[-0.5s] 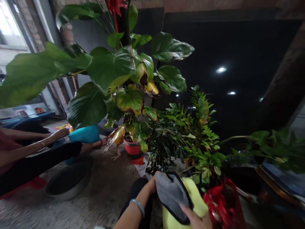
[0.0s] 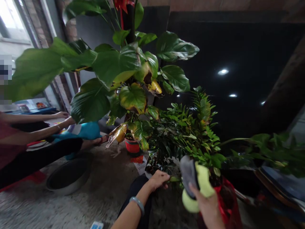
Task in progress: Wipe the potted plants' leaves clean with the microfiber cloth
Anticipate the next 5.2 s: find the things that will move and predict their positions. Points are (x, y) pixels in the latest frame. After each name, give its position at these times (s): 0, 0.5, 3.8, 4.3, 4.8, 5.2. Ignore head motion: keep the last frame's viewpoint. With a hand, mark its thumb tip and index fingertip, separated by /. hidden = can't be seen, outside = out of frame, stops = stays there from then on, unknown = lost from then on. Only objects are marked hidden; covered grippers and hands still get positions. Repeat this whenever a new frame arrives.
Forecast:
yellow and gray microfiber cloth: (194, 181) (198, 148) (196, 142) (182, 133) (175, 146) (152, 168)
left hand: (172, 176)/(167, 182) (171, 174)/(169, 177) (154, 157)/(152, 159) (155, 160)/(152, 163) unknown
right hand: (191, 180)/(195, 178) (192, 154)/(198, 151) (194, 145)/(200, 145) (171, 142)/(173, 137) (172, 146)/(176, 141) (157, 170)/(155, 167)

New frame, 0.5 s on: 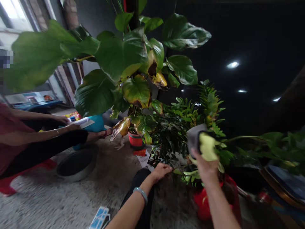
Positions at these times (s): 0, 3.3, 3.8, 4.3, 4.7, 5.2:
yellow and gray microfiber cloth: (202, 144) (201, 138) (186, 128) (179, 142) (154, 162) (164, 149)
left hand: (173, 168)/(171, 171) (156, 151)/(155, 153) (157, 154)/(155, 157) unknown
right hand: (196, 150)/(202, 148) (199, 141)/(205, 142) (175, 137)/(177, 132) (177, 141)/(181, 137) (160, 164)/(158, 161) (168, 155)/(166, 150)

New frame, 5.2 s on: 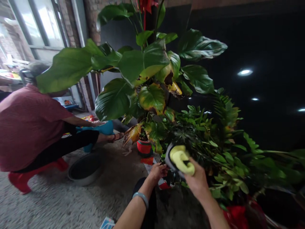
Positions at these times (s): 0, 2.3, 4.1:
yellow and gray microfiber cloth: (179, 160) (179, 141) (194, 187)
left hand: (169, 164)/(166, 166) (167, 162)/(165, 165) (172, 169)/(177, 174)
right hand: (183, 167)/(181, 160) (181, 151)/(181, 148) (200, 183)/(202, 178)

